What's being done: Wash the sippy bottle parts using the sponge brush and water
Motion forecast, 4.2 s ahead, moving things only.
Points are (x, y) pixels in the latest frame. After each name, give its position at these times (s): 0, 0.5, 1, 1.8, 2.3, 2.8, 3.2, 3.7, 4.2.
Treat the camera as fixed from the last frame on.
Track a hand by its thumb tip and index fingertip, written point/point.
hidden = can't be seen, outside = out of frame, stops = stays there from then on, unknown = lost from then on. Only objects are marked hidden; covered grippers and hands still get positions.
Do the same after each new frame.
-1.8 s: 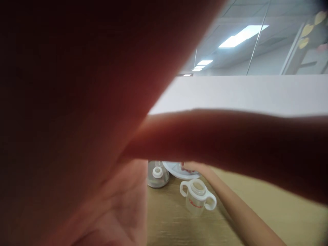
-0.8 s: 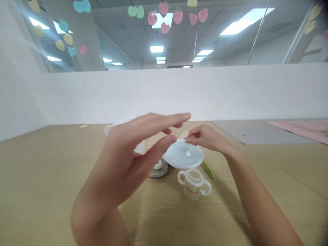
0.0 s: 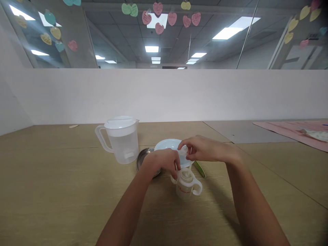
clear sippy bottle with white handles: (185, 184) (185, 184) (185, 184) (185, 184) (185, 184) (178, 178) stops
white screw collar ring: hidden hidden hidden (184, 130) (183, 133) (172, 159) (178, 166) stops
clear silicone nipple: hidden hidden hidden (181, 130) (181, 132) (179, 148) (178, 160) (177, 161) (177, 162)
clear weighted straw with disc: (183, 153) (178, 167) (174, 167) (176, 167) (176, 167) hidden hidden hidden hidden
left hand: (175, 180)/(180, 172) (157, 168)/(160, 162) unknown
right hand: (189, 158)/(179, 152) (180, 175)/(180, 160) (175, 172)/(178, 158) (174, 134)/(175, 127) (176, 135)/(176, 133) (164, 156)/(167, 155) (176, 168)/(173, 160) (178, 165)/(168, 165) (182, 164)/(168, 168)

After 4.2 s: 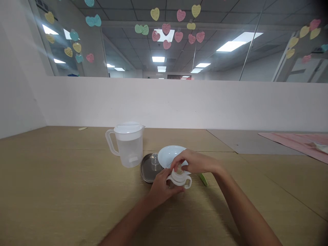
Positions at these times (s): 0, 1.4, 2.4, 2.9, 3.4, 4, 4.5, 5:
clear dome bottle cap: (155, 161) (155, 161) (154, 167) (164, 160) (177, 170) stops
left hand: (185, 189)/(179, 173) (181, 192)/(172, 167) (155, 168)/(154, 161) (165, 166)/(159, 155) (177, 180)/(177, 165) stops
right hand: (185, 169)/(172, 173) (182, 180)/(179, 171) (181, 180)/(179, 170) (180, 181)/(179, 169) (181, 182)/(183, 164) stops

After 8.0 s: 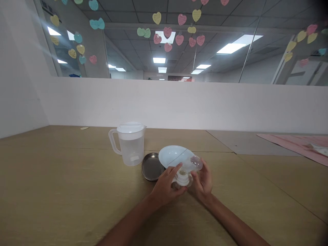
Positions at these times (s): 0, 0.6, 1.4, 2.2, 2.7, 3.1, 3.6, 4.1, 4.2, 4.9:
white screw collar ring: (182, 178) (182, 176) (183, 175) (183, 175) (184, 176) (191, 171) (204, 160) (201, 157) (202, 156) (196, 159)
clear silicone nipple: (183, 173) (182, 172) (184, 170) (184, 171) (185, 175) (194, 173) (207, 162) (198, 156) (199, 155) (191, 158)
clear weighted straw with disc: hidden hidden hidden hidden hidden hidden (185, 167) (187, 164) (188, 163) (180, 160)
clear dome bottle cap: (195, 163) (188, 164) (174, 158) stops
left hand: (186, 189)/(182, 164) (188, 190)/(182, 166) (187, 191)/(174, 158) (186, 190)/(177, 161) (187, 189)/(178, 162) (186, 190)/(179, 163) (187, 189)/(180, 164) (187, 189)/(181, 165) (187, 189)/(181, 165) (187, 189)/(182, 167)
right hand: (193, 172)/(201, 159) (191, 168)/(184, 162) (182, 178)/(183, 170) (189, 176)/(184, 165) (189, 178)/(185, 166) (186, 175)/(191, 165) (199, 160)/(210, 157) (203, 154)/(200, 153) (205, 154)/(201, 153) (198, 157)/(198, 157)

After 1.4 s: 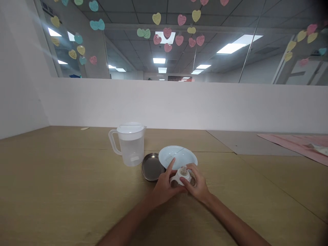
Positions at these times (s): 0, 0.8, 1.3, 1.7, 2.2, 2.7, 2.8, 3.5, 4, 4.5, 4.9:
white screw collar ring: (183, 175) (183, 175) (184, 176) (191, 171) (204, 160) (200, 157) (202, 156) (195, 159) (188, 163) (197, 163) (194, 163)
clear silicone nipple: (183, 170) (183, 171) (185, 175) (193, 173) (207, 162) (198, 156) (199, 155) (191, 158) (191, 163) (198, 164) (198, 163)
clear weighted straw with disc: hidden hidden hidden hidden (184, 167) (187, 164) (188, 163) (180, 161) stops
left hand: (187, 191)/(173, 159) (186, 190)/(177, 161) (186, 189)/(177, 162) (186, 190)/(179, 163) (186, 189)/(179, 164) (186, 189)/(180, 165) (186, 189)/(181, 165) (186, 189)/(182, 167) (187, 189)/(183, 169) (187, 189)/(184, 171) (187, 190)/(184, 172)
right hand: (182, 178)/(183, 170) (188, 176)/(184, 165) (189, 178)/(185, 166) (186, 175)/(190, 165) (199, 160)/(209, 157) (203, 154)/(200, 153) (204, 154)/(201, 153) (198, 157)/(198, 157) (185, 166)/(186, 159) (191, 161)/(191, 159) (195, 159)/(191, 158)

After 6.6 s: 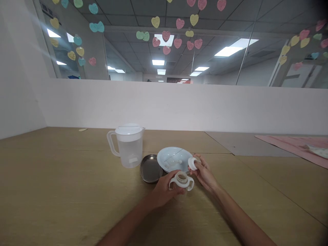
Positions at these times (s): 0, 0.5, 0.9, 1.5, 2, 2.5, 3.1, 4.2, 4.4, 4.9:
white screw collar ring: (192, 163) (196, 161) (202, 165) (193, 162) (190, 161) (190, 165) (151, 164) (152, 165) (155, 157) (170, 158)
clear silicone nipple: (196, 163) (200, 159) (200, 168) (199, 163) (194, 163) (192, 166) hidden hidden hidden hidden
left hand: (186, 191)/(183, 173) (186, 191)/(183, 174) (186, 191)/(183, 174) (186, 191)/(184, 174) (186, 191)/(184, 175) (186, 190)/(185, 175) (154, 155)/(153, 151) (153, 157)/(152, 162) (157, 151)/(160, 155) (167, 162)/(172, 153)
right hand: (193, 161)/(193, 157) (197, 157)/(197, 156) (202, 159)/(196, 161) (200, 161)/(192, 156) (193, 162)/(190, 162) (189, 163)/(187, 164) (194, 159)/(192, 157) (192, 161)/(190, 160) (183, 160)/(180, 160) (172, 161)/(178, 169)

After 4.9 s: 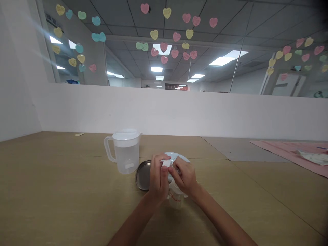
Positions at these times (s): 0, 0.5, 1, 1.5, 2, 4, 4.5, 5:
white screw collar ring: (167, 164) (166, 169) (169, 178) (161, 165) (161, 171) (172, 173) stops
clear silicone nipple: hidden hidden (173, 177) (182, 152) (177, 168) hidden hidden hidden
translucent lidded water pitcher: (127, 152) (127, 152) (127, 152) (127, 152) (127, 152) hidden (142, 151) hidden
left hand: (164, 168)/(168, 160) (174, 170)/(168, 159) (177, 183)/(172, 170) (165, 166)/(160, 157) (164, 172)/(163, 166) unknown
right hand: (169, 168)/(175, 175) (163, 159)/(168, 167) (166, 162)/(177, 170) (181, 152)/(186, 156) (182, 175)/(179, 173) (196, 170)/(193, 170) (195, 170)/(192, 171) (195, 171)/(192, 173)

